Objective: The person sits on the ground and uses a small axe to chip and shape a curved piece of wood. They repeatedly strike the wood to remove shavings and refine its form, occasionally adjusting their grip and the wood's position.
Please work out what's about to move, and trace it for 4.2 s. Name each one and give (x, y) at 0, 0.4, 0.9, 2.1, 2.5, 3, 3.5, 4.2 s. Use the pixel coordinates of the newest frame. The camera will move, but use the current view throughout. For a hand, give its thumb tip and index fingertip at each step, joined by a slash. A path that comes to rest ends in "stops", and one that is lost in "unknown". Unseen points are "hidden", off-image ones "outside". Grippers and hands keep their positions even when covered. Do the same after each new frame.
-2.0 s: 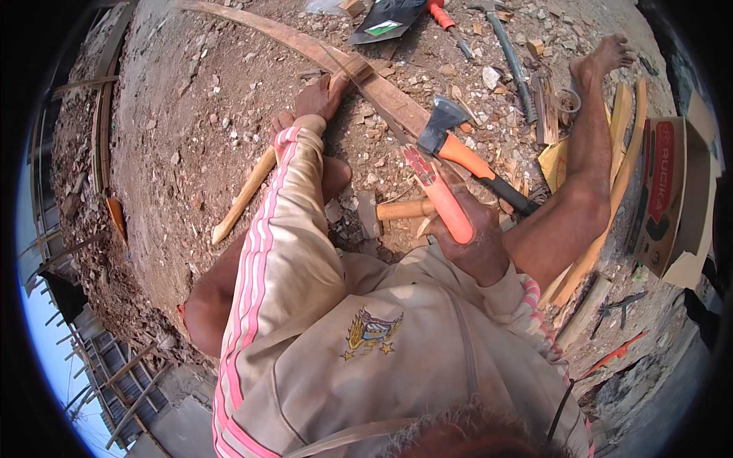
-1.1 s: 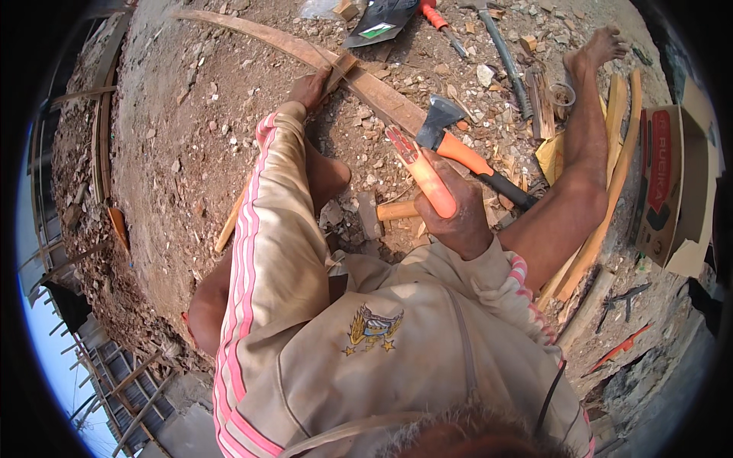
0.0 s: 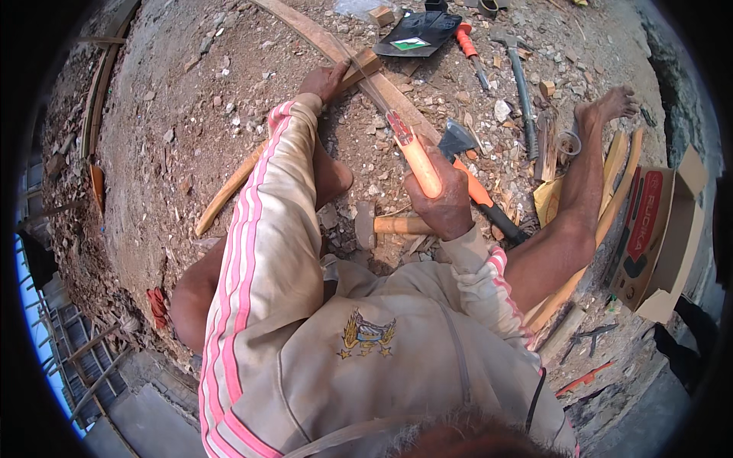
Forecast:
curved wooden tool handle: (259, 155) (237, 178) (316, 100) (257, 155) (245, 164) (325, 87) (316, 96) (259, 143)
hand saw with orange handle: (391, 113) (388, 117) (405, 138) (393, 142) (376, 116) (396, 143) (392, 146) (568, 163)
left hand: (341, 65)/(337, 65) (342, 75)/(336, 79) (337, 69)/(343, 59) (349, 56)/(340, 70) (345, 60)/(338, 77) (337, 56)/(333, 80) (339, 55)/(337, 80) (346, 69)/(325, 59)
right hand: (414, 177)/(419, 136) (413, 185)/(415, 145) (425, 216)/(434, 172) (424, 199)/(425, 163) (406, 181)/(409, 148) (408, 208)/(420, 167) (409, 210)/(419, 174) (554, 217)/(579, 197)

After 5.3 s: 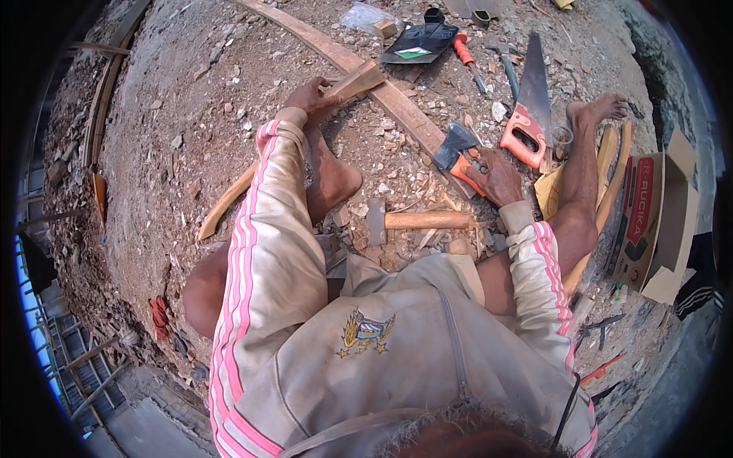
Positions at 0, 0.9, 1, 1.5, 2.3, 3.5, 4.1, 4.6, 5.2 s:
curved wooden tool handle: (251, 174) (283, 134) (306, 130) (320, 128) stops
small orange and black axe: (472, 175) (534, 140) (515, 140) (477, 146) (491, 141) (485, 140) (489, 141) (481, 141) (483, 139)
left hand: (341, 100)/(328, 90) (389, 130)/(377, 111) (390, 133)/(379, 113) (390, 124)/(375, 118) (389, 124)/(373, 118) (390, 125)/(375, 117) (390, 127)/(373, 117) (391, 123)/(375, 115) (391, 118)/(377, 115)
right hand: (470, 171)/(485, 149) (526, 128)/(520, 133) (502, 133)/(499, 139) (463, 141)/(467, 145) (473, 140)/(474, 142) (465, 141)/(471, 144) stops

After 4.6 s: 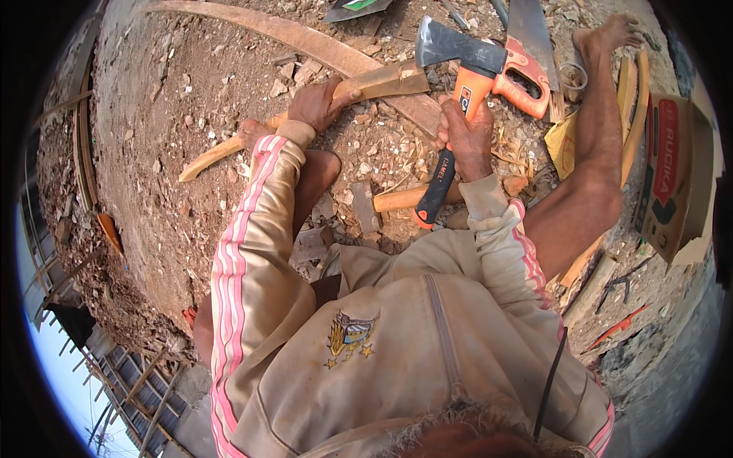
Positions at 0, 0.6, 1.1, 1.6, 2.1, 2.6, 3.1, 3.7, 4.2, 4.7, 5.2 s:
small orange and black axe: (465, 103) (467, 100) (459, 105) (450, 109) (451, 106) (456, 105) (471, 107) (458, 108) (467, 104) (478, 101) (465, 103)

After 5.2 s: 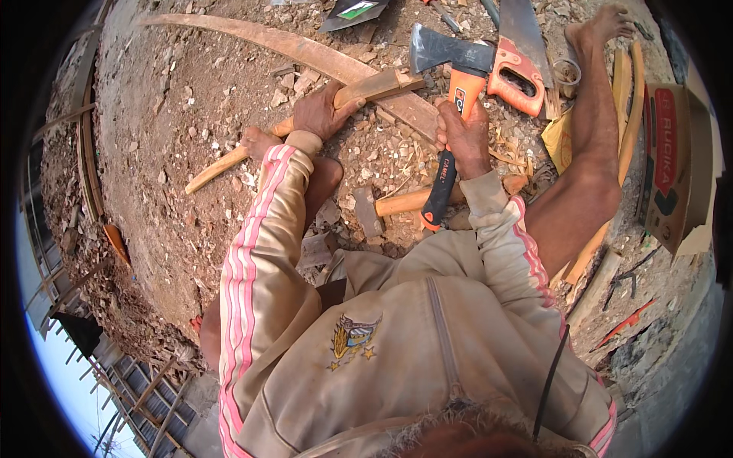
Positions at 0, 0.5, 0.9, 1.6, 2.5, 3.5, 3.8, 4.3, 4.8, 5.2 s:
small orange and black axe: (460, 104) (464, 105) (460, 107) (464, 108) (469, 102) (488, 96) (488, 98) (460, 110) stops
right hand: (435, 105)/(441, 107) (441, 102)/(447, 106) (441, 102)/(449, 105) (446, 101)/(452, 100) (446, 103)/(451, 99) (457, 95)/(465, 98) (463, 99)/(469, 100) (444, 108)/(451, 106) stops

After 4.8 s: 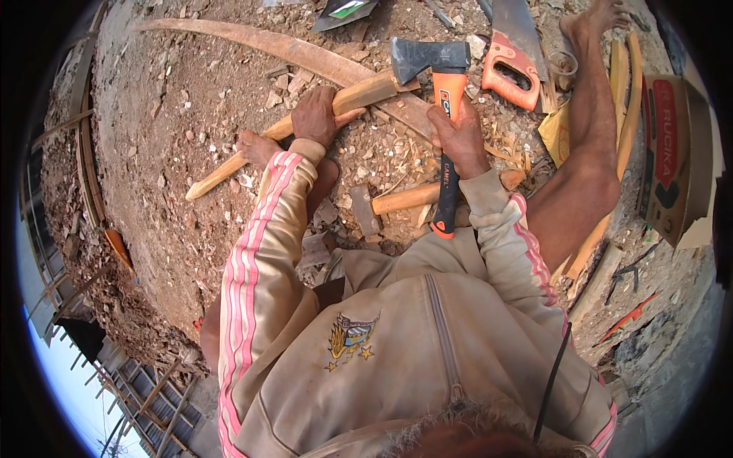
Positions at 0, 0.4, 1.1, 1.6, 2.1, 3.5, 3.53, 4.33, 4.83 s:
small orange and black axe: (447, 106) (449, 106) (458, 107) (467, 105) (460, 108) (478, 104) (487, 102) (456, 115) (460, 107)
right hand: (433, 104)/(439, 103) (433, 103)/(440, 101) (441, 104)/(449, 101) (441, 111)/(447, 104) (443, 109)/(448, 105) (454, 105)/(460, 104) (459, 102)/(465, 101) (439, 114)/(445, 112) (440, 108)/(447, 108)

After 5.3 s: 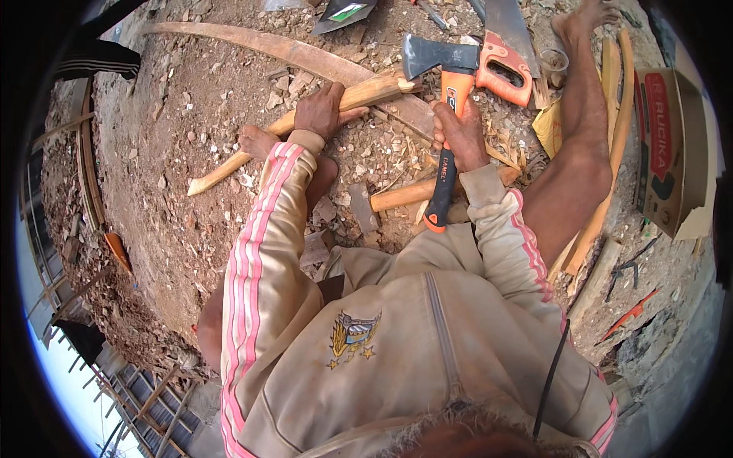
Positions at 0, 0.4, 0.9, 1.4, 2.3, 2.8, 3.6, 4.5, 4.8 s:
curved wooden tool handle: (287, 121) (295, 114) (282, 120) (258, 110) (211, 87) (196, 86) (127, 88) (222, 50) (222, 51)
small orange and black axe: (452, 103) (479, 99) (442, 108) (476, 102) (428, 93) (428, 93) (452, 111) (380, 85) (372, 77)
black hoe blade with green label: (345, 14) (345, 14) (345, 14) (345, 14) (345, 14) outside outside stops
left hand: (367, 111)/(338, 94) (333, 103)/(324, 95) (311, 111)/(319, 118) (273, 101)/(272, 103) (253, 94)/(249, 97) (257, 100)/(254, 102) (215, 83)/(217, 76) (257, 30)/(250, 36) (265, 36)/(258, 44)
right hand: (430, 109)/(436, 106) (457, 98)/(462, 97) (427, 111)/(432, 108) (461, 104)/(461, 100) (376, 9)/(390, 20) outside (477, 157)/(495, 136) (419, 130)/(427, 121) (395, 120)/(408, 112)

